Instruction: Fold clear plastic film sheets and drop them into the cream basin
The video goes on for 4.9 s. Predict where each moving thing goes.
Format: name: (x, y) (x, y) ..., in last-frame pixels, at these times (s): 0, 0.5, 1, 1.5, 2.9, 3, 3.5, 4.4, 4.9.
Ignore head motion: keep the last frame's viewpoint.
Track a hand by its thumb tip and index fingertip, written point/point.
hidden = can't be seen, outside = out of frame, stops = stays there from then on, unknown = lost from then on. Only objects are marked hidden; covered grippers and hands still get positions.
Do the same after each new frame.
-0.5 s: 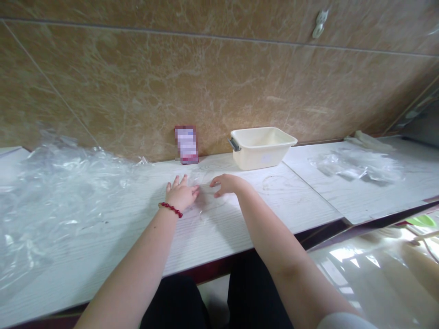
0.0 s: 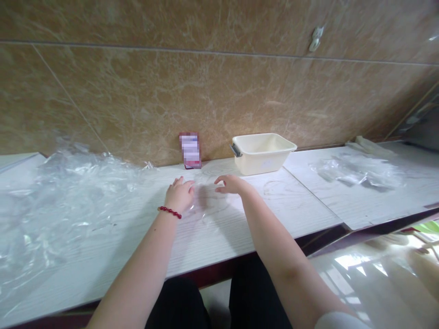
clear plastic film sheet: (206, 201) (191, 208) (192, 209) (199, 210) (192, 198) stops
left hand: (193, 188)/(193, 183) (173, 179)/(177, 175) (180, 234)/(183, 219) (179, 232)/(184, 230) (181, 198)/(178, 197) (181, 197)/(177, 195) (177, 199)/(171, 191) (186, 205)/(180, 196) (183, 211)/(178, 196)
right hand: (216, 192)/(215, 186) (213, 244)/(213, 238) (213, 231)/(213, 231) (218, 237)/(211, 210) (208, 193)/(208, 193) (210, 194)/(209, 192) (213, 195)/(212, 185) stops

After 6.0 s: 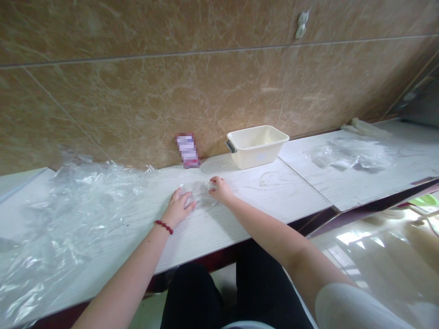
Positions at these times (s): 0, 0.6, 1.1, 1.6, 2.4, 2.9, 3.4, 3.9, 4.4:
left hand: (194, 202)/(190, 194) (195, 205)/(190, 193) (195, 205)/(189, 193) (192, 206)/(188, 192) (189, 205)/(185, 190) (180, 198)/(176, 188) (182, 194)/(179, 184) (181, 196)/(186, 190) (191, 197)/(194, 188)
right hand: (212, 191)/(210, 181) (214, 184)/(212, 176) (206, 221)/(202, 206) (215, 220)/(207, 207) (197, 200)/(203, 184) unknown

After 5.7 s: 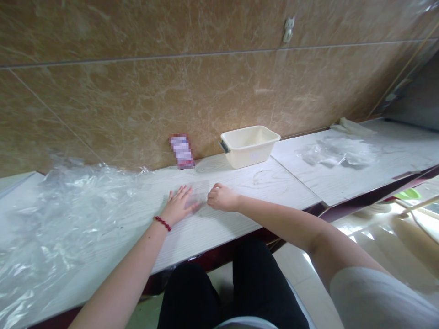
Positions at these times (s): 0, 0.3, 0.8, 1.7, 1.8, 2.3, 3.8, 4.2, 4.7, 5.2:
clear plastic film sheet: (197, 194) (199, 196) (195, 186) (192, 186) (192, 185) (194, 188) (197, 183) (198, 181) (192, 175) (192, 178)
left hand: (197, 205)/(193, 189) (197, 201)/(203, 192) (182, 182)/(190, 177) (186, 186)/(188, 177) (186, 186)/(187, 178) (187, 190)/(187, 180) (193, 188)/(191, 176) (195, 188)/(190, 175) (189, 183)/(181, 172) (190, 185)/(184, 174)
right hand: (211, 204)/(213, 204) (208, 193)/(206, 192) (207, 165)/(199, 178) (203, 180)/(199, 178) (203, 178)/(199, 177) (208, 177)/(206, 178) (205, 169)/(206, 174) (211, 164)/(209, 170) (203, 176)/(206, 170) (205, 172)/(208, 168)

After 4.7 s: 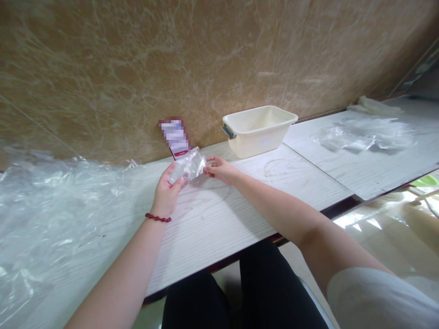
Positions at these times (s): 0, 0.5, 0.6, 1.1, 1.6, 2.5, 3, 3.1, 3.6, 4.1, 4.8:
clear plastic film sheet: (189, 167) (189, 171) (190, 172) (192, 171) (194, 176) (187, 170) (191, 168) (191, 169) (186, 171) (197, 176) (196, 179)
left hand: (185, 178)/(175, 164) (186, 179)/(178, 166) (187, 180)/(179, 166) (186, 181)/(179, 165) (194, 185)/(187, 168) (190, 182)/(173, 165) (189, 179)/(175, 165) (188, 179)/(175, 165) (182, 180)/(173, 163) (202, 190)/(201, 168) (191, 177)/(191, 173)
right hand: (203, 168)/(206, 161) (205, 164)/(209, 158) (206, 164)/(208, 159) (210, 155)/(210, 157) (204, 161)/(208, 168) (215, 151)/(214, 157) (199, 170)/(201, 172) (200, 169)/(201, 172) (203, 165)/(202, 172) (206, 166)/(203, 167) (197, 171)/(191, 176)

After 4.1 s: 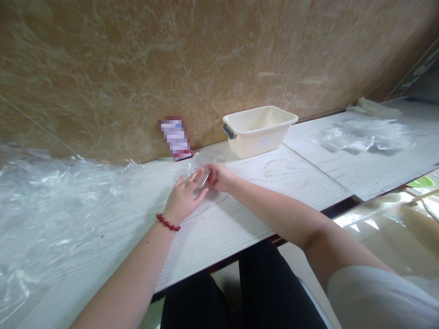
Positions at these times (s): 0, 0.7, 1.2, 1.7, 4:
clear plastic film sheet: (198, 175) (197, 178) (199, 182) (226, 120) hidden
left hand: (202, 190)/(201, 168) (191, 177)/(191, 173) (195, 178)/(190, 174) (188, 175)/(194, 176) (191, 176)/(199, 180)
right hand: (206, 166)/(203, 167) (197, 171)/(192, 176) (202, 167)/(202, 174) (231, 103)/(229, 113) (236, 127)/(242, 127)

